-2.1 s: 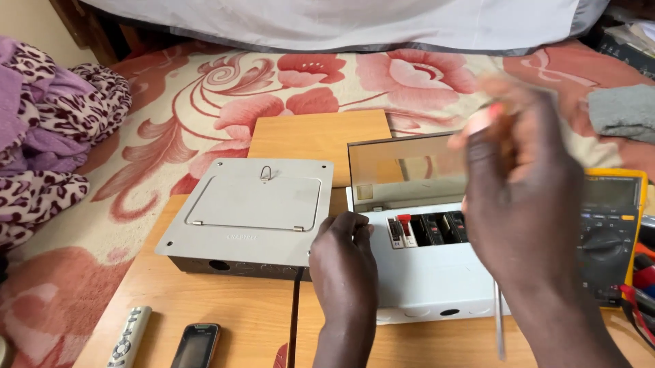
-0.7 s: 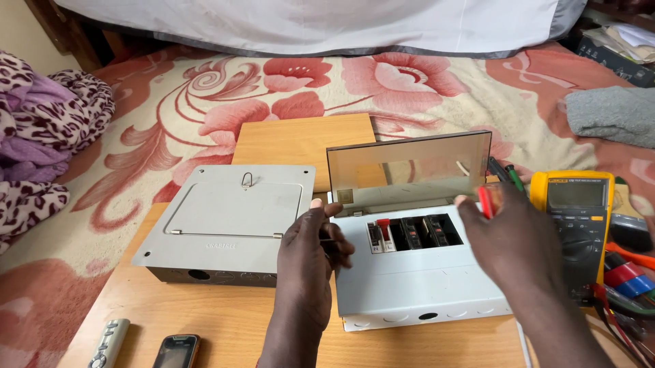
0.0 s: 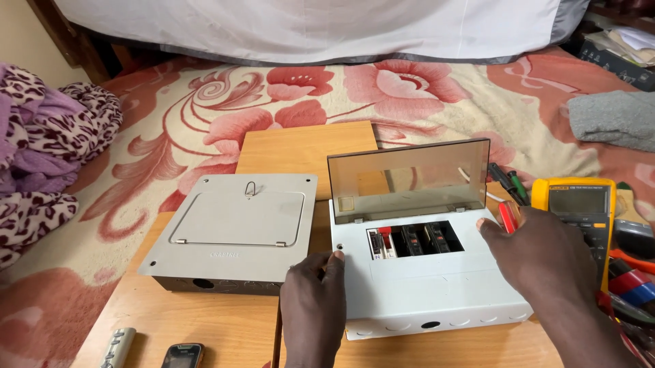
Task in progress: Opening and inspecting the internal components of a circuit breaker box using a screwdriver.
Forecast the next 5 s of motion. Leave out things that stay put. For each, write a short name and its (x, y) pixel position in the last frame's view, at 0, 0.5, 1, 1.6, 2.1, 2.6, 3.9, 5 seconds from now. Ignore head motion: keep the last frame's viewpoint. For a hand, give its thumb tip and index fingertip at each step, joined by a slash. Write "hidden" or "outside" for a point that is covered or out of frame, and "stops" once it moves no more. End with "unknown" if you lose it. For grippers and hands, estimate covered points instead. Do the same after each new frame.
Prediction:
red-handled screwdriver: (509, 220) (550, 271) (540, 269) (522, 255) (506, 250) (502, 246) (520, 205) (514, 204)
white breaker box cover with smoked flap: (418, 245) (406, 218) (397, 205) (421, 162) (423, 172) (434, 171) stops
left hand: (335, 254)/(347, 266) (312, 219)/(321, 222) (304, 214)/(312, 235) (301, 220)/(329, 222) (327, 224)/(349, 233) (332, 225)/(353, 234) (319, 239)/(342, 253) (340, 248)/(340, 273)
right hand: (483, 220)/(504, 237) (491, 200)/(503, 201) (485, 210)/(475, 200) (496, 193)/(505, 190) (483, 190)/(499, 197) (484, 190)/(505, 198) (491, 196)/(503, 206) (487, 199)/(506, 201)

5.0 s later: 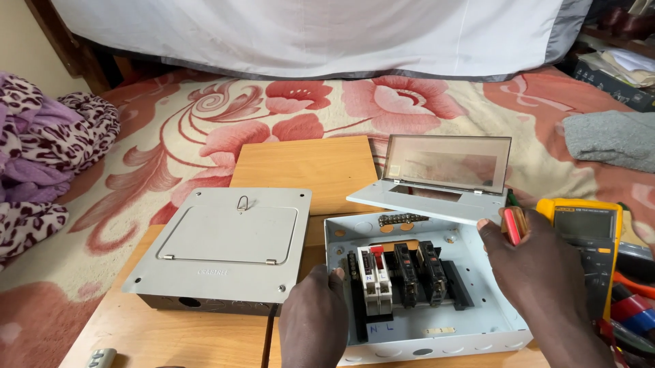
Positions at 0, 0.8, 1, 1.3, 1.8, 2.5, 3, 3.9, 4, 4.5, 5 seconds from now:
red-handled screwdriver: (514, 227) (507, 231) (507, 230) (522, 223) (521, 223) (502, 233) (520, 230) (540, 216) (557, 216) (567, 263) (577, 268)
yellow multimeter: (581, 256) (581, 256) (581, 256) (581, 256) (586, 259) (587, 258) (591, 258) (597, 261) (589, 268) stops
left hand: (334, 268)/(334, 294) (325, 287)/(327, 295) (330, 282)/(326, 294) (334, 280)/(325, 294) (327, 280)/(325, 293) (320, 286)/(327, 299) (318, 287)/(324, 300) (337, 281)/(324, 295) stops
right hand: (486, 221)/(506, 224) (479, 235)/(520, 207) (473, 234)/(495, 220) (485, 211)/(484, 216) (496, 219)/(497, 232) (489, 233)/(517, 223) (503, 231)/(530, 238) (510, 188)/(535, 202) (528, 185)/(541, 206) (629, 217)/(599, 237) (558, 236)/(565, 246)

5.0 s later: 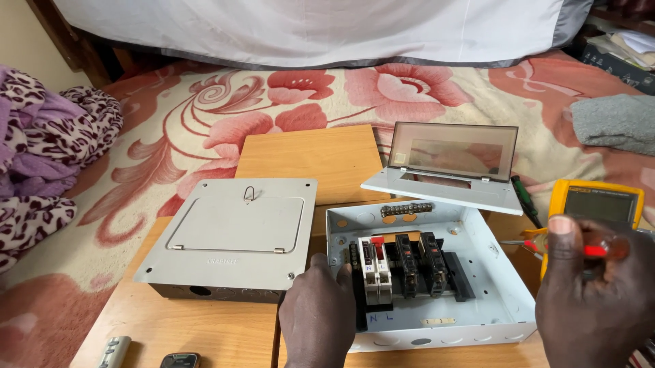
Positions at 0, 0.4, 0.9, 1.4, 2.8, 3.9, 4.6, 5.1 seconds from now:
red-handled screwdriver: (583, 248) (563, 303) (546, 345) stops
small metal screws: hidden hidden hidden hidden (412, 256) (541, 267) (560, 326) (560, 334)
left hand: (344, 266)/(330, 281) (343, 263)/(325, 274) (338, 236)/(343, 233) (347, 252)/(354, 221) (410, 263)/(419, 250) (363, 248)/(375, 256) (356, 246)/(368, 254) (348, 245)/(358, 252)
right hand: (564, 219)/(571, 229) (537, 284)/(546, 278) (540, 335)/(539, 293) (394, 287)/(400, 258) (413, 267)/(406, 240) (550, 279)/(537, 263) (559, 331)/(561, 330) (559, 340)/(571, 336)

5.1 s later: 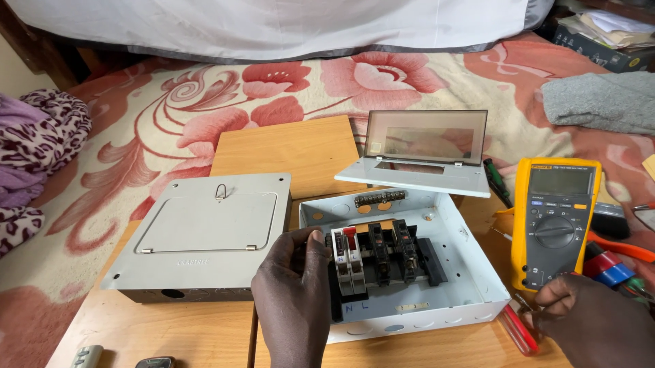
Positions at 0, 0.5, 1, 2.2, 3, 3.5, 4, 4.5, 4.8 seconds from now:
white breaker box cover with smoked flap: (417, 163) (417, 163) (417, 163) (383, 146) (355, 123) stops
white breaker box base with breakers: (397, 261) (397, 261) (394, 261) (394, 259) (395, 259) (395, 258) (392, 258) (388, 254) (387, 234)
left hand: (313, 237)/(325, 243) (295, 239)/(300, 230) (296, 242)/(296, 229) (301, 256)/(304, 235) (299, 258)/(300, 235) (300, 253)/(300, 236) (301, 251)/(299, 236) (298, 252)/(300, 231) (298, 239)/(291, 215)
right hand: (528, 315)/(540, 310) (492, 249)/(500, 263) (461, 220)/(494, 214) (450, 160)/(465, 156) (431, 179)/(436, 172) (443, 208)/(451, 212) (467, 208)/(479, 238) (456, 221)/(471, 241) (466, 205)/(479, 228)

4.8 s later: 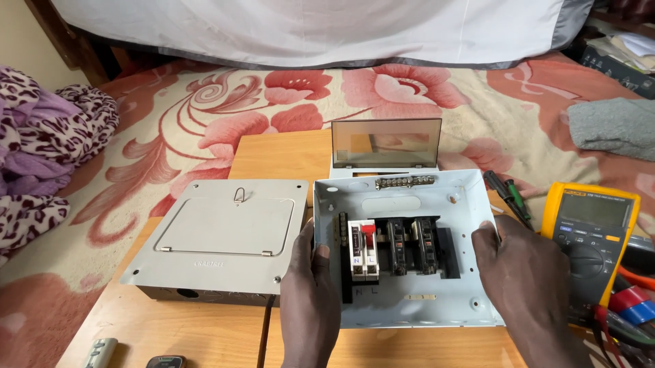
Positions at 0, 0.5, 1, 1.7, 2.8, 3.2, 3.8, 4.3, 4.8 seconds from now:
white breaker box base with breakers: (406, 250) (403, 237) (404, 237) (406, 232) (407, 229) stops
left hand: (318, 249)/(311, 224) (313, 231)/(318, 209) (287, 232)/(296, 230) (339, 262)/(320, 233) (385, 264)/(364, 215) (351, 267)/(370, 218) (351, 265)/(370, 237) (346, 265)/(372, 215) (355, 251)/(371, 237)
right hand: (490, 227)/(502, 251) (493, 215)/(491, 226) (486, 213)/(486, 259) (489, 209)/(479, 225) (488, 210)/(478, 224) (486, 208)/(480, 227) (488, 209)/(483, 199) (487, 209)/(480, 203) (485, 207)/(477, 201)

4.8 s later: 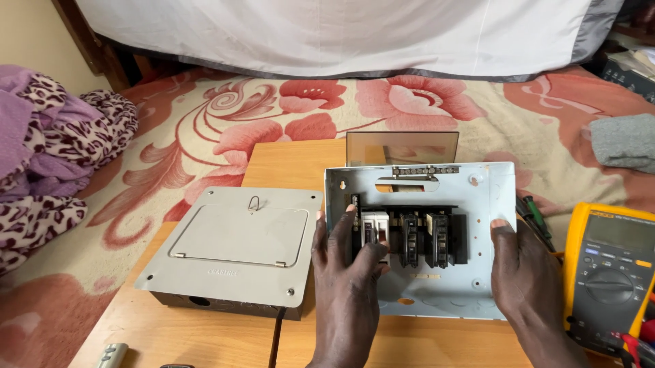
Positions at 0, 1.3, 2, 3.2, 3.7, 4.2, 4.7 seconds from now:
left hand: (368, 264)/(386, 250) (374, 270)/(328, 205) (355, 271)/(328, 206) (385, 259)/(367, 214) (386, 253)/(366, 213) (401, 263)/(363, 217) (395, 273)/(360, 214)
right hand: (504, 224)/(495, 217) (503, 221)/(495, 222) (504, 219)/(499, 218) (503, 217)/(498, 208) (498, 221)/(491, 251) (500, 227)/(489, 238) (499, 226)/(491, 252)

